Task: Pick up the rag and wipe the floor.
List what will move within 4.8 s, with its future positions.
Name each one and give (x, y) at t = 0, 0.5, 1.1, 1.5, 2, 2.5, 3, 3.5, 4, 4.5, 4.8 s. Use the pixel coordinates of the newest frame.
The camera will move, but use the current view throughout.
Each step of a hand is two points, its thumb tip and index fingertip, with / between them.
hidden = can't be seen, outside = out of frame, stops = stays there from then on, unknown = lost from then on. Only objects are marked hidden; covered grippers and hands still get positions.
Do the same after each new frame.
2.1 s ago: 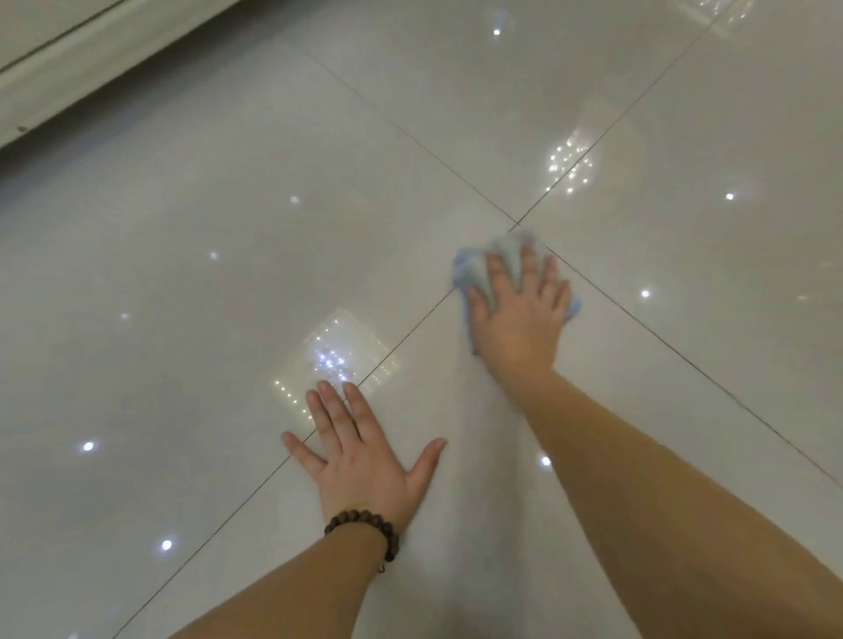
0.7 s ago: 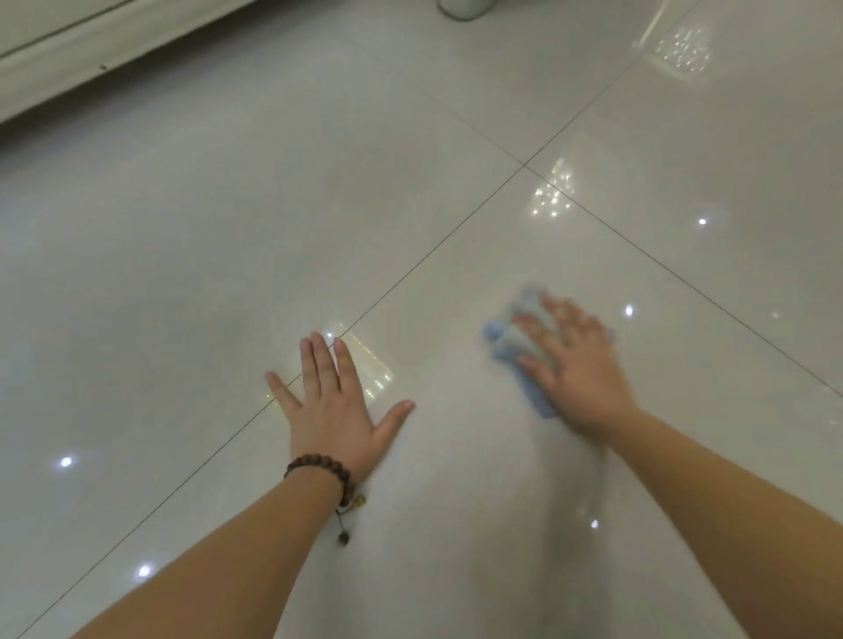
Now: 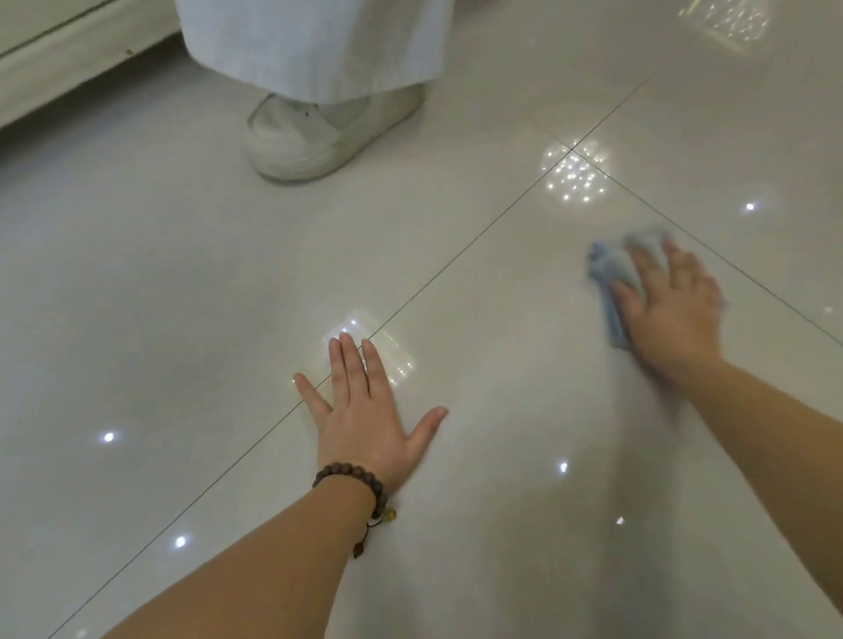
light blue-gray rag: (639, 279) (640, 394) (680, 414) outside outside (734, 615) outside outside outside (596, 608) (375, 529)
left hand: (441, 399)/(361, 341) (461, 417)/(379, 356) outside/(633, 492) outside/(635, 494) outside/(647, 577) outside/(652, 577) outside/(570, 594) outside/(570, 593) outside/(419, 599) (325, 637)/(247, 547) (318, 633)/(242, 543)
right hand: (616, 283)/(634, 252) (619, 413)/(619, 363) (646, 434)/(644, 395) outside outside outside/(699, 589) outside outside outside (571, 633)/(579, 554) (348, 574)/(356, 511)

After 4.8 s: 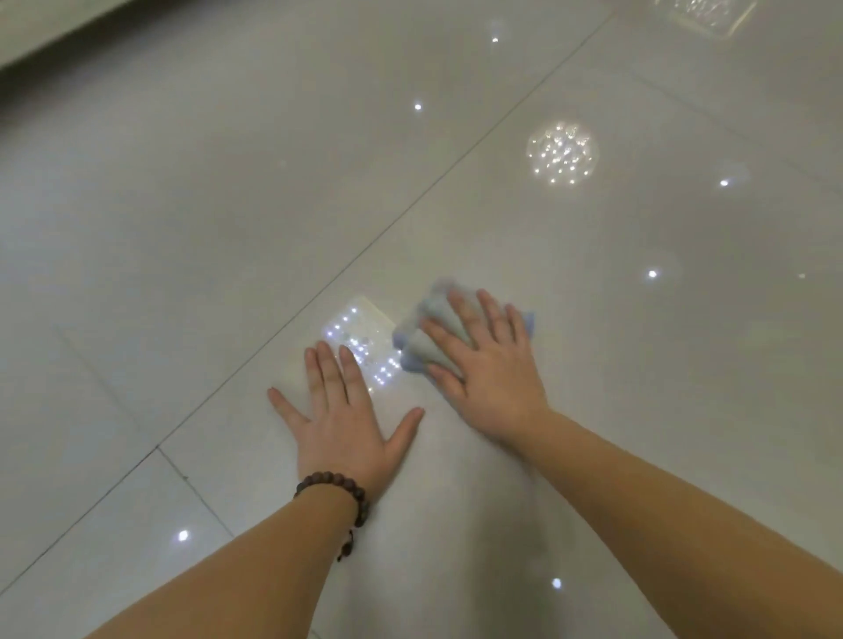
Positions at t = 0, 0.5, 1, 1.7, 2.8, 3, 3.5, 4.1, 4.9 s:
light blue-gray rag: (450, 329) (372, 234) (545, 207) (732, 454) outside outside outside outside outside
left hand: (414, 400)/(337, 347) (413, 403)/(342, 362) (414, 404)/(342, 362) (468, 487)/(388, 396) outside/(472, 551) outside/(470, 547) outside outside outside
right hand: (431, 363)/(431, 321) (345, 256)/(352, 222) (512, 203)/(545, 181) (687, 437)/(731, 418) outside outside outside outside outside

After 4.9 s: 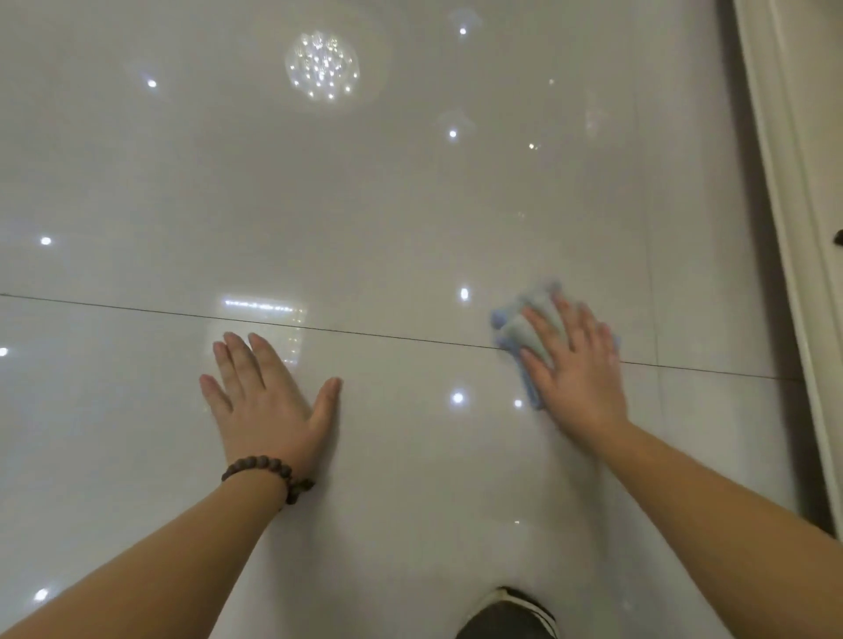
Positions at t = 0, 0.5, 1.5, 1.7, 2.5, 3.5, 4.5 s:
light blue-gray rag: (540, 336) (258, 356) (176, 139) outside (199, 199) (291, 385) (694, 404)
left hand: (330, 373)/(250, 336) (106, 388)/outside (106, 397)/(23, 393) (107, 396)/(34, 401) (86, 392)/outside (334, 510)/(212, 459) (448, 581)/(306, 494)
right hand: (525, 351)/(533, 310) (244, 395)/(238, 350) (125, 142)/(162, 114) outside (179, 220)/(190, 183) (278, 432)/(277, 384) (666, 392)/(699, 376)

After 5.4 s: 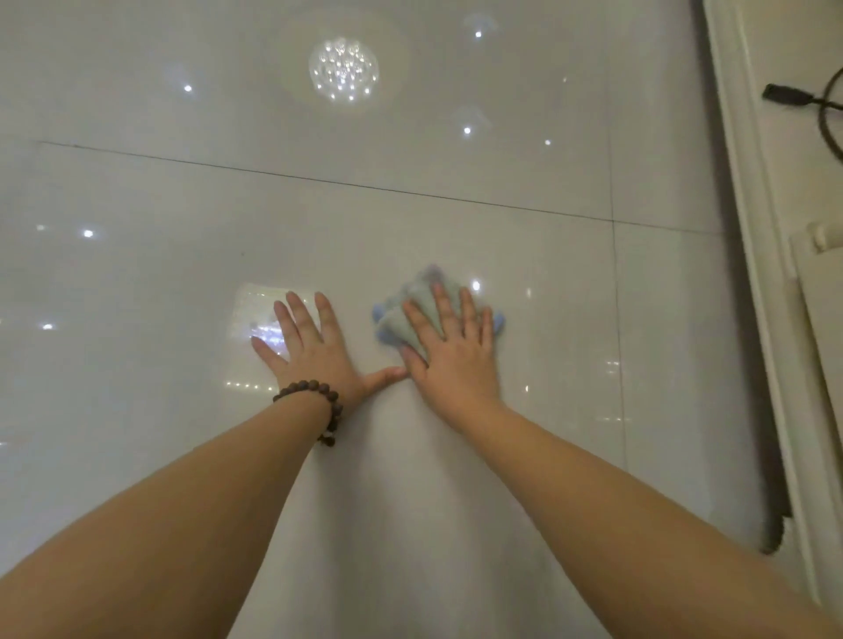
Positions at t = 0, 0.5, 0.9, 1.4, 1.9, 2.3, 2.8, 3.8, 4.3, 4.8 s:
light blue-gray rag: (429, 316) (495, 350) (485, 305) (265, 281) (207, 231) outside outside (322, 322) (636, 429) (658, 532)
left hand: (411, 365)/(315, 291) (301, 382)/(227, 343) (126, 426)/(25, 424) (68, 431)/outside (69, 431)/outside (76, 429)/(4, 445) (81, 429)/(7, 444) (159, 452)/(60, 438) (359, 521)/(237, 466) (422, 558)/(304, 476)
right hand: (405, 345)/(414, 309) (458, 363)/(481, 329) (456, 321)/(474, 282) (251, 308)/(254, 269) (196, 260)/(200, 221) outside outside (291, 353)/(306, 309) (590, 424)/(629, 403) (617, 543)/(642, 501)

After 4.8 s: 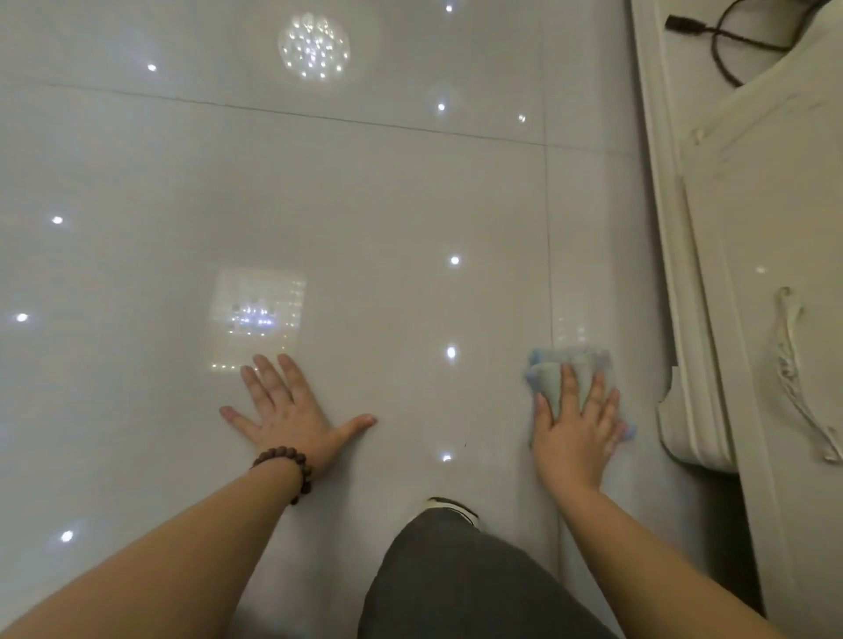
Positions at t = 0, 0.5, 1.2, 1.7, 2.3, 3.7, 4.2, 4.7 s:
left hand: (378, 407)/(277, 355) (359, 405)/(278, 349) unknown
right hand: (540, 395)/(565, 370) (566, 404)/(578, 372) unknown

